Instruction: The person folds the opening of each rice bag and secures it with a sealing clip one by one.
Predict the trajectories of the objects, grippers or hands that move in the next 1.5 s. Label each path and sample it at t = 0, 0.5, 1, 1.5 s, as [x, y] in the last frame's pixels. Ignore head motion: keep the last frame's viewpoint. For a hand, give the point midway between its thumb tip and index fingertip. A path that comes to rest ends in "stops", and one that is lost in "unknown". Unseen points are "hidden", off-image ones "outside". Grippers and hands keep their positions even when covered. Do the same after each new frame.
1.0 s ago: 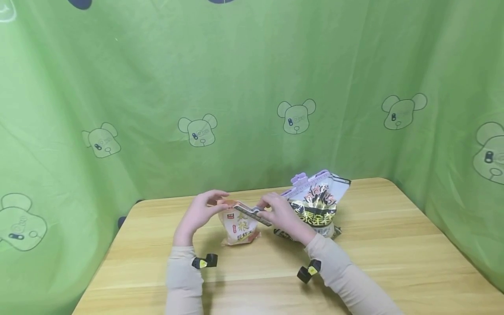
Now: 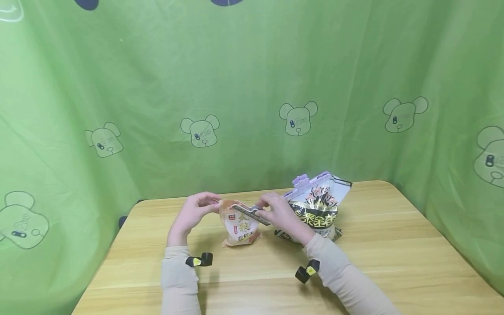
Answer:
right hand: [269, 209] [265, 207] [262, 205] [260, 203]

